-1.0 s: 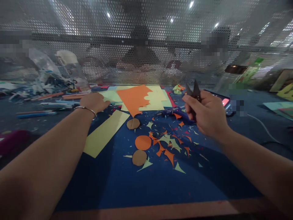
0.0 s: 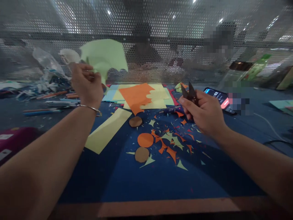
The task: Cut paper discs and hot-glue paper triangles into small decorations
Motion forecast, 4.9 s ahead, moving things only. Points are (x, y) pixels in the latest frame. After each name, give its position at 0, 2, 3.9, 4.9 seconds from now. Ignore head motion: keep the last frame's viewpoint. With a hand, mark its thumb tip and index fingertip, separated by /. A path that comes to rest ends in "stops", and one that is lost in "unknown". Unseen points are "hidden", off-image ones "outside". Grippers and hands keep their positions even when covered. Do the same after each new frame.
light green paper sheet with cut-outs: hidden (174, 91) (151, 76) (152, 94)
black thread snips: (190, 95) (199, 95) (171, 126) (177, 111)
brown cardboard disc: (142, 155) (142, 155) (152, 128) (165, 112)
right hand: (180, 99)/(183, 105) (183, 98)/(192, 103) (153, 137)/(153, 123) (166, 120)/(165, 107)

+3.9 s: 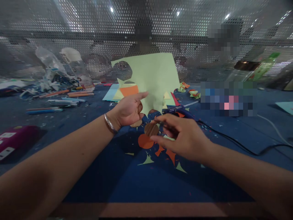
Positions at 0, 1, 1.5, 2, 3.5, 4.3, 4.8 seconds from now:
light green paper sheet with cut-outs: (151, 76) (152, 95) (152, 96) (150, 94) (150, 93) (148, 90) (146, 92)
black thread snips: (170, 128) (178, 112) (177, 113) (184, 103) (183, 103) (182, 101) (172, 105)
brown cardboard disc: (151, 130) (165, 113) (164, 113) (163, 109) (163, 109) (162, 104) (162, 102)
left hand: (152, 94)/(149, 100) (164, 112)/(160, 113) (166, 116)/(161, 108) (165, 110)/(156, 99) (168, 108)/(157, 97) (167, 105)/(161, 113) unknown
right hand: (152, 139)/(153, 125) (166, 121)/(165, 109) (165, 121)/(165, 109) (172, 108)/(173, 109) (170, 109)/(174, 112) (174, 102)/(175, 113) (171, 106)/(173, 117)

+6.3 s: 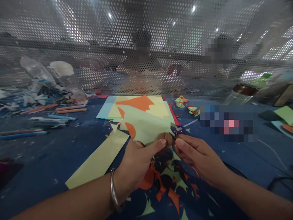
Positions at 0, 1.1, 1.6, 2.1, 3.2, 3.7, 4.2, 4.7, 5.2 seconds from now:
light green paper sheet with cut-outs: hidden (149, 123) (153, 118) (155, 117) (166, 114) (168, 114) (179, 111) (171, 123) (172, 125)
brown cardboard disc: hidden (166, 142) (165, 142) (165, 143) (165, 142) (166, 143) (165, 144) (164, 147) (164, 144)
right hand: (175, 139)/(183, 154) (177, 141)/(185, 157) (176, 143)/(186, 158) (175, 143)/(185, 159) (176, 143)/(184, 158) (176, 144)/(186, 160) (176, 144)/(186, 160) (175, 145)/(186, 160) (176, 146)/(188, 161)

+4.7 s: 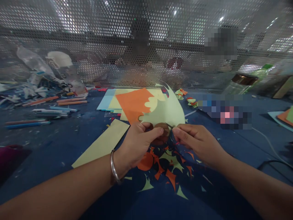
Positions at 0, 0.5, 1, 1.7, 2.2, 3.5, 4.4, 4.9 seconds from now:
light green paper sheet with cut-outs: (168, 110) (170, 111) (178, 113) (188, 115) (192, 117) (193, 120) (194, 120) (196, 120)
left hand: (167, 128)/(165, 132) (166, 130)/(160, 135) (166, 132)/(158, 137) (167, 133)/(164, 136) (168, 133)/(166, 136) (165, 135)/(164, 138) (167, 135)/(165, 140) (166, 137)/(167, 140)
right hand: (172, 129)/(182, 144) (173, 130)/(184, 144) (174, 131)/(186, 144) (174, 131)/(187, 144) (174, 132)/(188, 143) (173, 132)/(186, 144) (174, 133)/(186, 144) (174, 134)/(184, 146)

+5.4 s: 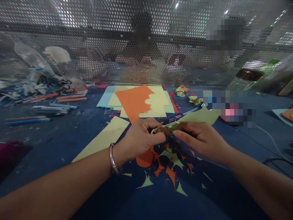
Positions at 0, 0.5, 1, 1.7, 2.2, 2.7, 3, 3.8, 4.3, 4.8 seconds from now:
light green paper sheet with cut-outs: (198, 117) (197, 117) (195, 118) (190, 117) stops
black thread snips: (173, 131) (173, 132) (177, 132) (176, 131) (176, 133) (184, 124) (177, 122) (176, 128) stops
brown cardboard disc: (165, 132) (165, 134) (164, 136) (164, 136) (164, 138) (169, 131) (164, 128) (168, 130) stops
left hand: (163, 136)/(162, 141) (163, 138)/(164, 143) (163, 140)/(166, 143) (163, 142)/(165, 145) (166, 146)/(165, 150) (177, 132)/(163, 133) (170, 125)/(166, 129) (177, 132)/(171, 135) (176, 130)/(172, 134) (178, 133)/(168, 136)
right hand: (174, 132)/(182, 142) (174, 133)/(183, 143) (172, 135)/(183, 145) (171, 133)/(182, 143) (169, 141)/(174, 143) (174, 131)/(178, 134) (177, 128)/(177, 135) (176, 128)/(185, 141) (177, 128)/(187, 142) (178, 128)/(187, 143)

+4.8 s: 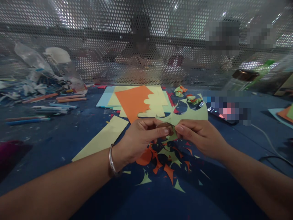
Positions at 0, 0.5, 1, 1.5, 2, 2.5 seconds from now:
light green paper sheet with cut-outs: (188, 116) (187, 116) (188, 116) (186, 115) (184, 116) (173, 121)
black thread snips: (175, 126) (175, 126) (174, 125) (173, 127) (172, 127) (181, 116)
brown cardboard disc: (166, 128) (166, 128) (165, 128) (164, 130) (163, 131) (169, 150)
left hand: (175, 130)/(166, 134) (173, 129)/(166, 135) (172, 131)/(166, 134) (171, 133)/(167, 136) (169, 135)/(166, 137) (175, 153)/(163, 156)
right hand: (175, 126)/(184, 140) (175, 127)/(184, 140) (174, 127)/(185, 141) (174, 128)/(184, 140) (173, 128)/(188, 140) (182, 117)/(183, 130)

